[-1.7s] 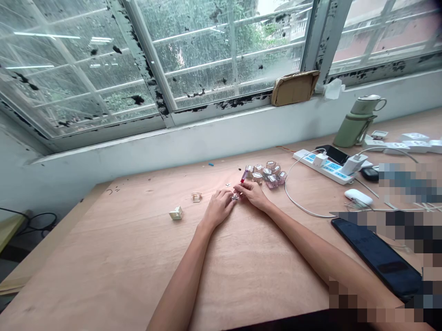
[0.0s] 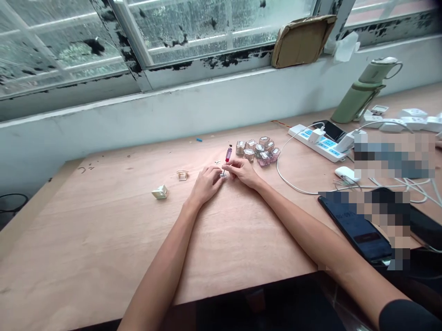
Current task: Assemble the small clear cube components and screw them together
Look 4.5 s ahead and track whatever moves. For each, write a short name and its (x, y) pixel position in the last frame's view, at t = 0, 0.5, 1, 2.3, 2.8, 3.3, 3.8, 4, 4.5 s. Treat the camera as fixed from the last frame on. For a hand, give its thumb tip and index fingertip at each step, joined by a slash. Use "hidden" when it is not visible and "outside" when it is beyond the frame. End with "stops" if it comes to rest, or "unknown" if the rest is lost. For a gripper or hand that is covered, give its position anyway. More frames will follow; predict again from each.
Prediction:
small red and purple screwdriver: (227, 161) (222, 162) (221, 158) (224, 151) stops
left hand: (224, 178)/(225, 174) (223, 178)/(226, 172) (223, 178)/(225, 176) (223, 171)/(223, 169) (224, 171)/(223, 166) stops
right hand: (223, 166)/(225, 170) (221, 167)/(218, 170) (219, 166)/(221, 168) (221, 159)/(223, 162) (222, 159)/(227, 161) (222, 156)/(221, 159) (223, 157)/(226, 160) (222, 157)/(227, 160) (223, 156)/(221, 160)

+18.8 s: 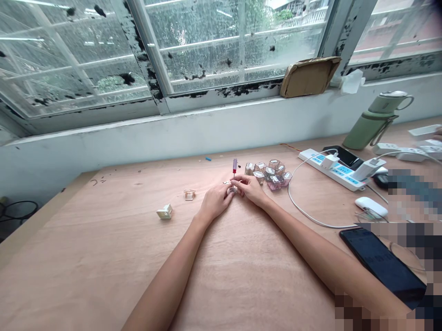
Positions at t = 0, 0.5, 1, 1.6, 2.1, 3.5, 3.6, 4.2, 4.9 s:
right hand: (231, 182)/(231, 183) (231, 181)/(231, 183) (231, 181)/(231, 183) (232, 182)/(235, 183) (233, 181)/(236, 181) (234, 178)/(238, 181) (234, 178)/(237, 181) (234, 179)/(236, 182) (233, 181)/(240, 182)

